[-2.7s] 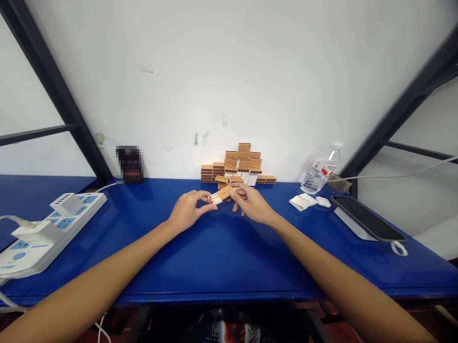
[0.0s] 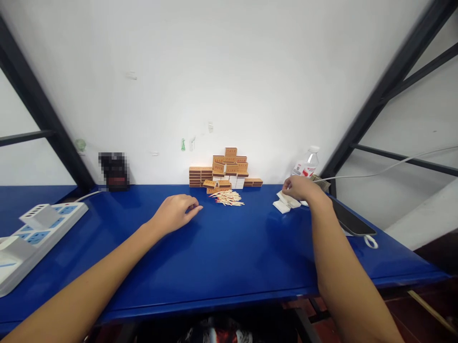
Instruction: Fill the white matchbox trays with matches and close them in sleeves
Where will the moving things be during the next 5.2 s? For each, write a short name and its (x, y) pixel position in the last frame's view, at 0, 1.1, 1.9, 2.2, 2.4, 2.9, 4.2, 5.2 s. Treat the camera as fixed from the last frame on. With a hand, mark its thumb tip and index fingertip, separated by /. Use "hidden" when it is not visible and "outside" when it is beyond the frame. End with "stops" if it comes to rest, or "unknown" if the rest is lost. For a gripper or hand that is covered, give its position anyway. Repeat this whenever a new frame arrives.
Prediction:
white matchbox tray: hidden (221, 226) (216, 221) (212, 216) stops
small bunch of red-tipped matches: hidden hidden hidden (232, 205) (221, 211) (220, 221) (218, 221) (215, 222)
left hand: (201, 208)/(197, 211) (216, 231)/(218, 220) (214, 229)/(214, 221) (211, 224)/(210, 216) (211, 224)/(210, 216) (211, 225)/(211, 217) stops

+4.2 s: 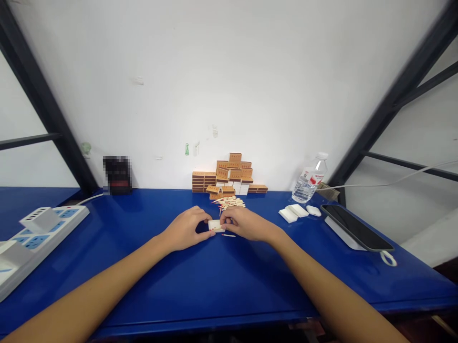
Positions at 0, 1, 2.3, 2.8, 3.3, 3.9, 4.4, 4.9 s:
red-tipped match: hidden hidden hidden hidden hidden (239, 213) (231, 212) (219, 235)
right hand: (224, 227)/(223, 228) (219, 228)/(219, 232) (232, 238)/(234, 235) (227, 220)/(229, 223) (230, 217)/(236, 220) (243, 212)/(246, 212) (232, 215)/(236, 218) (219, 230)/(219, 232)

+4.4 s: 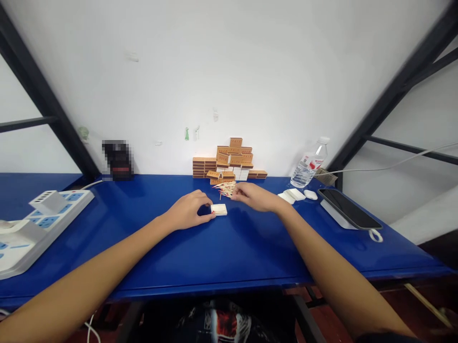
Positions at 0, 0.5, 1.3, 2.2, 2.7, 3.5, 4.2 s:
red-tipped match: (230, 195) (219, 216) hidden hidden hidden hidden hidden
right hand: (231, 198)/(235, 200) (219, 212)/(219, 213) (234, 191)/(237, 194) (222, 203)/(227, 206) (221, 209)/(225, 210) (225, 195)/(231, 200) (229, 194)/(232, 194)

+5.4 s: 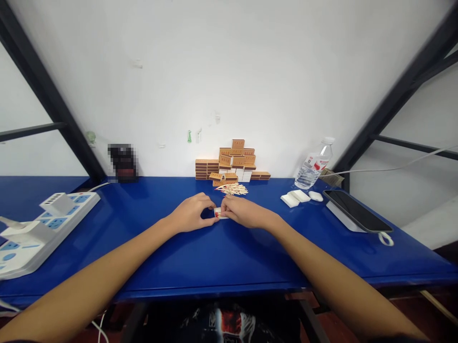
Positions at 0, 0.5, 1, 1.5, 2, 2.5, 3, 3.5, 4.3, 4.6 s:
red-tipped match: hidden hidden hidden (232, 199) (232, 200) (233, 202) (221, 212) stops
right hand: (224, 212)/(224, 214) (226, 200)/(230, 204) (230, 197)/(235, 200) (232, 198)/(236, 200) (234, 199)/(236, 202) (234, 202)/(238, 206) (225, 210)/(226, 212) stops

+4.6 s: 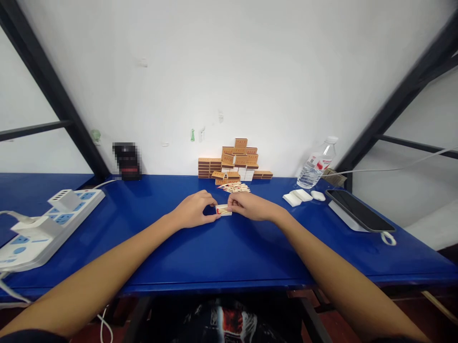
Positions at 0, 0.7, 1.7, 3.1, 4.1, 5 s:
white matchbox tray: (223, 210) (224, 211) (224, 211) (214, 196) (223, 208) (222, 208)
left hand: (219, 216)/(217, 210) (220, 217)/(218, 211) (220, 216)/(218, 211) (210, 202)/(209, 196) (218, 214)/(217, 208) (218, 214)/(217, 208)
right hand: (228, 208)/(231, 211) (226, 209)/(224, 210) (226, 211)/(225, 212) (231, 206)/(234, 208) (246, 190)/(247, 187) (247, 190)/(247, 191)

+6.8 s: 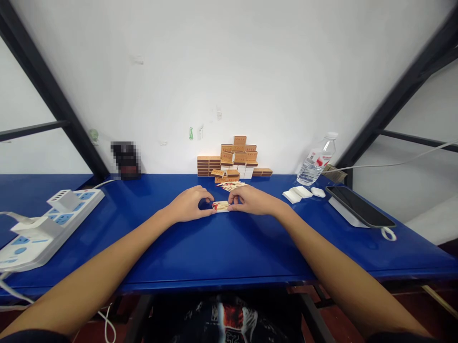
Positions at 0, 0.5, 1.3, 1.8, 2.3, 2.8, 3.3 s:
left hand: (215, 212)/(215, 204) (216, 209)/(216, 207) (217, 207)/(217, 208) (216, 206)/(217, 208) (216, 207)/(217, 208) (216, 207)/(217, 209) (210, 195)/(211, 196)
right hand: (228, 209)/(230, 207) (227, 206)/(229, 208) (225, 204)/(227, 204) (226, 203)/(227, 205) stops

